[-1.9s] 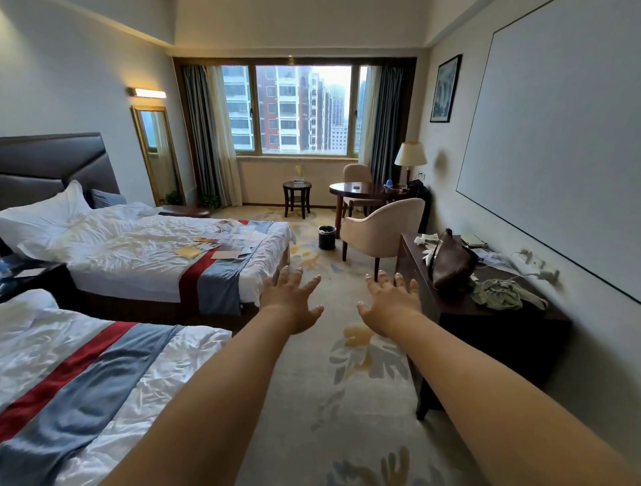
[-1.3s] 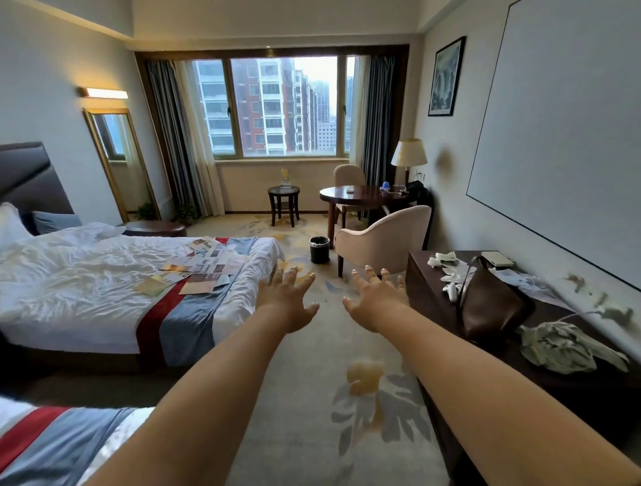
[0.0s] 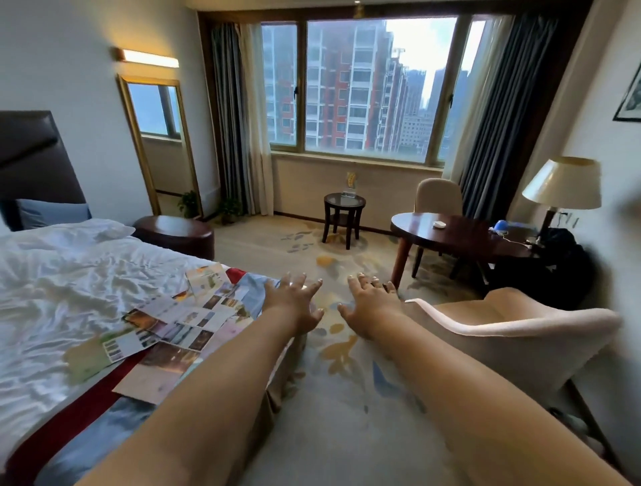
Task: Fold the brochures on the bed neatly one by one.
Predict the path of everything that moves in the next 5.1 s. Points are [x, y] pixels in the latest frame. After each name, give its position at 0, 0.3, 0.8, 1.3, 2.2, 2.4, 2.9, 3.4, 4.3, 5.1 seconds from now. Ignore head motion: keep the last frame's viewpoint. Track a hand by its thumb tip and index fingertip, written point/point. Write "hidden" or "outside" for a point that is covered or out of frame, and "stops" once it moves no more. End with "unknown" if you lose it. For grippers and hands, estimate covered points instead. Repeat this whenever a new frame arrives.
beige brochure with jar cover: [185, 331] [185, 331] [185, 331] [185, 331] [185, 331] [185, 331] [185, 331] [193, 333] [193, 333] [206, 321]
left hand: [325, 307]/[320, 274] [302, 252]/[292, 233] [220, 232]/[210, 220] [152, 238]/[136, 233] [157, 291]/[144, 294] [167, 313]/[155, 316] [174, 352]/[156, 357] [168, 360]/[146, 364] [143, 363]/[123, 380] [180, 330]/[163, 335]
right hand: [338, 301]/[351, 272] [316, 249]/[322, 230] [231, 225]/[229, 213] [163, 221]/[154, 206] [171, 281]/[159, 276] [181, 303]/[171, 299] [177, 344]/[165, 341] [173, 356]/[163, 351] [168, 351]/[162, 345] [201, 322]/[195, 316]

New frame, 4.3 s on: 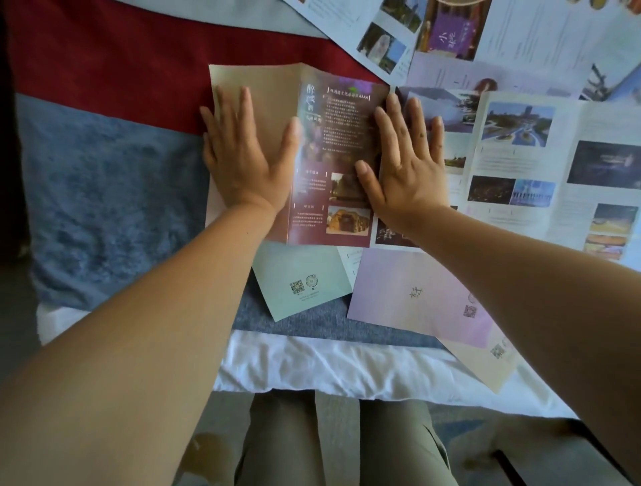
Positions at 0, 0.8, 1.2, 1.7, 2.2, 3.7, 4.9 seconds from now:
beige brochure with jar cover: [456, 170] [529, 177] [549, 199] [536, 199] [429, 199] [410, 221] [459, 217]
left hand: [289, 121]/[240, 91] [437, 161]/[408, 99] [495, 166]/[461, 117] [463, 186]/[452, 135] [347, 194]/[328, 147] [350, 235]/[311, 182] [472, 245]/[457, 195]
right hand: [361, 157]/[385, 109] [501, 189]/[529, 142] [536, 217]/[540, 176] [498, 218]/[504, 178] [388, 228]/[389, 184] [425, 227]/[440, 184] [500, 243]/[521, 208]

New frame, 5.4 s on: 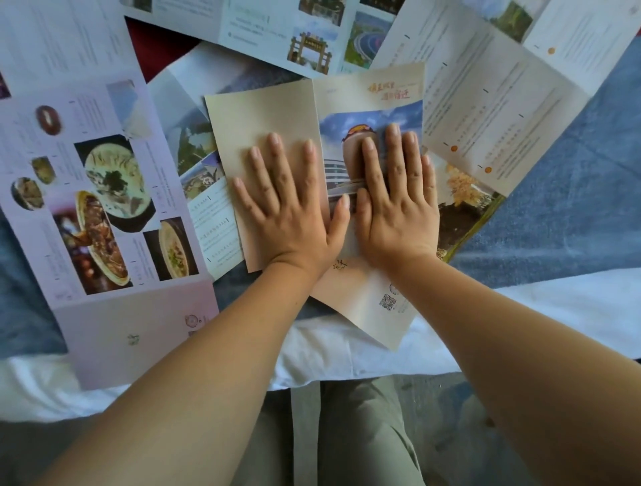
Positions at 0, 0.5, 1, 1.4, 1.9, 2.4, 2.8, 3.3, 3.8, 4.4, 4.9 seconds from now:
beige brochure with jar cover: [322, 165] [276, 177] [164, 183] [156, 185] [153, 183] [134, 186] [89, 198] [111, 168] [152, 184] [75, 202] outside
left hand: [340, 195]/[299, 145] [312, 215]/[272, 147] [200, 201]/[134, 145] [200, 189]/[127, 141] [204, 198]/[138, 149] [198, 196]/[121, 153] [150, 194]/[139, 140] [142, 199]/[99, 137] [198, 205]/[172, 161] [121, 212]/[104, 165] outside
right hand: [364, 186]/[378, 137] [330, 191]/[335, 139] [249, 186]/[243, 130] [238, 188]/[249, 134] [232, 190]/[241, 131] [206, 193]/[202, 137] [159, 199]/[156, 141] [220, 201]/[199, 153] [224, 218]/[212, 174] [183, 240]/[168, 192] [37, 303]/outside

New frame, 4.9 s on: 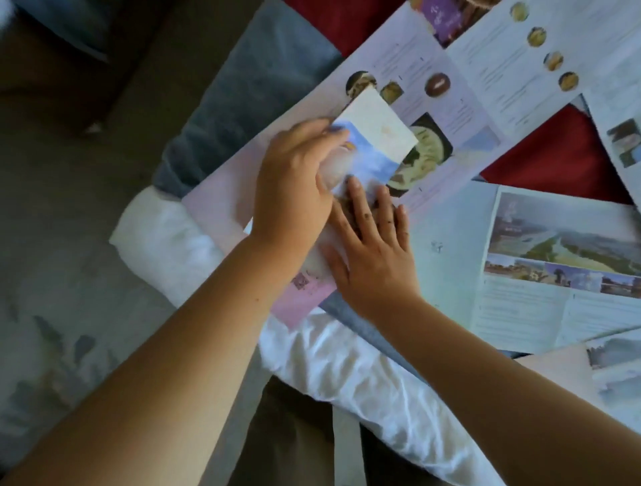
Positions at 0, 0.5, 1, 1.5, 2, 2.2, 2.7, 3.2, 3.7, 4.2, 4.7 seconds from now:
beige brochure with jar cover: [339, 180] [304, 163] [319, 157] [329, 157] [299, 168] [306, 173] [310, 179] [278, 165] [237, 160] stops
lilac food brochure: [431, 105] [431, 105] [552, 116] [553, 167] [501, 174] [501, 174] [501, 174] [596, 161] outside outside outside
mint green landscape brochure: [531, 266] [531, 266] [560, 259] [635, 287] stops
left hand: [330, 149]/[337, 130] [299, 173]/[290, 135] [332, 179]/[317, 134] [340, 186]/[326, 143] [284, 192]/[285, 156] [285, 219]/[282, 157] [286, 205]/[280, 156] [297, 194]/[302, 162] [567, 287]/[586, 230] [626, 350]/outside outside
right hand: [330, 242]/[336, 194] [306, 224]/[329, 176] [399, 204]/[427, 157] [463, 196]/[479, 146] [295, 196]/[312, 142] [292, 195]/[299, 133] [295, 200]/[295, 138] [365, 169]/[342, 123] [609, 309]/outside [598, 367]/[636, 337] [609, 365]/[638, 334]

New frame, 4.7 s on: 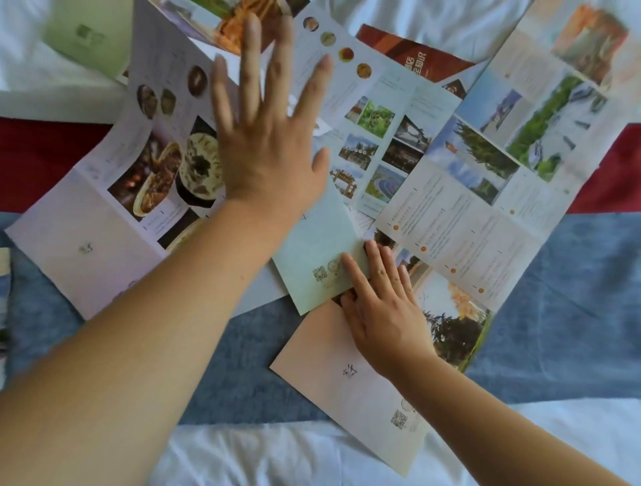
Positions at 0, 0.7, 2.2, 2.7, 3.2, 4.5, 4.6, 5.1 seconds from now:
lilac food brochure: [195, 125] [233, 176] [291, 254] [263, 249] [272, 250] [298, 250] stops
left hand: [318, 143]/[318, 51] [319, 194]/[329, 142] [199, 255]/[184, 211] [150, 260]/[101, 215] [145, 260]/[109, 217] [173, 272]/[119, 230] [177, 274]/[118, 230] [121, 276]/[103, 237]
right hand: [344, 295]/[351, 252] [349, 295]/[356, 250] [216, 269]/[233, 220] [195, 267]/[209, 219] [197, 266]/[207, 219] [183, 272]/[181, 230] [183, 274]/[179, 231] [178, 291]/[175, 249]

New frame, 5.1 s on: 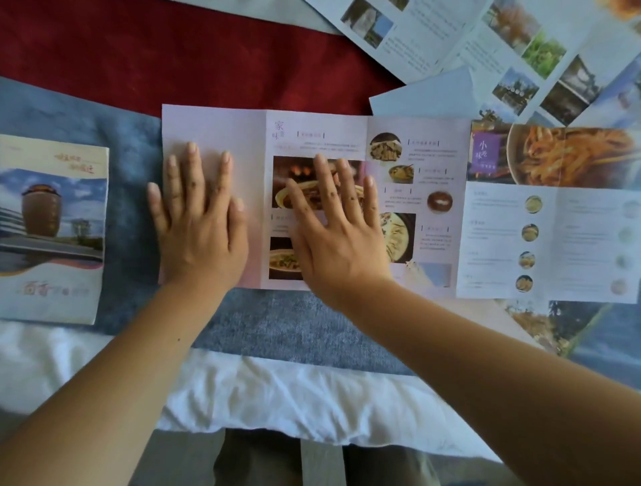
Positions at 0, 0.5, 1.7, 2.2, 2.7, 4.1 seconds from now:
lilac food brochure: [411, 203] [390, 212] [348, 214] [371, 217] [423, 212] [495, 224]
left hand: [234, 198]/[219, 150] [218, 214]/[194, 170] [226, 235]/[202, 191] [241, 237]/[207, 192] [340, 232]/[312, 179] [440, 240]/[438, 193]
right hand: [296, 223]/[296, 176] [280, 265]/[279, 216] [262, 278]/[256, 231] [389, 210]/[402, 158] [388, 206]/[404, 158] [500, 212]/[515, 171]

